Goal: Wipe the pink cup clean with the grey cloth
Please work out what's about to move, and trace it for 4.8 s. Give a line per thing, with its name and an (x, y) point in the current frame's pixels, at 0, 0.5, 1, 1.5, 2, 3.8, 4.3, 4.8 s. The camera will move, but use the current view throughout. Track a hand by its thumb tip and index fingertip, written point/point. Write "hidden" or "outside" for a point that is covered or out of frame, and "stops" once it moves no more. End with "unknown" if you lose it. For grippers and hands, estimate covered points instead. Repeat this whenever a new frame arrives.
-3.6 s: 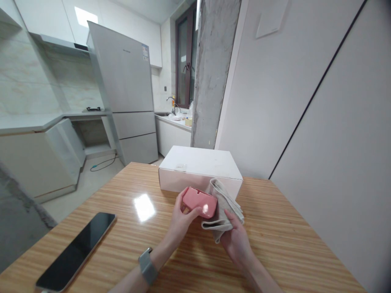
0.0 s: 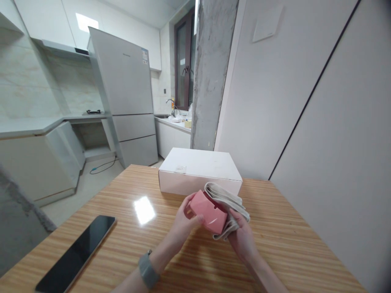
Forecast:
pink cup: (208, 212) (211, 212) (212, 212) (214, 222) (207, 213) (207, 215) (210, 221) (209, 217)
left hand: (206, 216)/(199, 194) (200, 207)/(202, 196) (208, 220)/(199, 194) (201, 205)/(203, 206) (202, 210)/(198, 198) (208, 214)/(193, 195) (213, 224)/(200, 200) (214, 231)/(198, 197)
right hand: (228, 208)/(221, 204) (228, 211)/(225, 207) (228, 214)/(228, 208) (230, 213)/(227, 209) (227, 212)/(226, 209) (224, 214)/(221, 209) (223, 218)/(224, 214) (224, 216)/(223, 213)

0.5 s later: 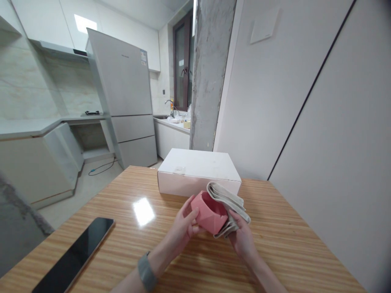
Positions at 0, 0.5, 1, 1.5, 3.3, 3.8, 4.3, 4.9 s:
pink cup: (210, 212) (210, 213) (212, 223) (206, 213) (205, 215) (208, 221) (208, 217) (201, 215)
grey cloth: (230, 207) (231, 204) (230, 208) (229, 207) (226, 208) (224, 209) (225, 208) (217, 213)
left hand: (199, 208)/(200, 196) (206, 221)/(197, 194) (199, 206)/(202, 207) (201, 210)/(197, 199) (207, 215)/(192, 195) (212, 224)/(198, 200) (213, 231)/(197, 198) (201, 209)/(194, 198)
right hand: (227, 211)/(224, 207) (226, 214)/(227, 208) (228, 213)/(226, 209) (226, 212)/(225, 209) (223, 214)/(220, 209) (222, 218)/(222, 214) (223, 216)/(221, 213) (217, 227)/(213, 219)

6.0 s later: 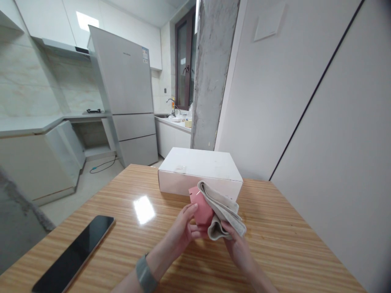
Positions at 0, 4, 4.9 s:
left hand: (198, 205)/(203, 207) (199, 205)/(196, 197) (193, 199)/(191, 193)

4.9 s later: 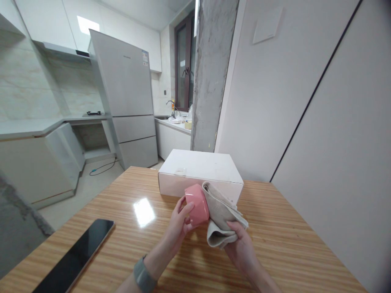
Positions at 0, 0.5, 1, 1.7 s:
pink cup: (197, 205) (195, 203) (216, 220) (280, 238)
grey cloth: (230, 213) (232, 212) outside outside
left hand: (194, 202)/(192, 195) (199, 205)/(184, 189) (211, 213)/(201, 200) (303, 253)/(274, 213)

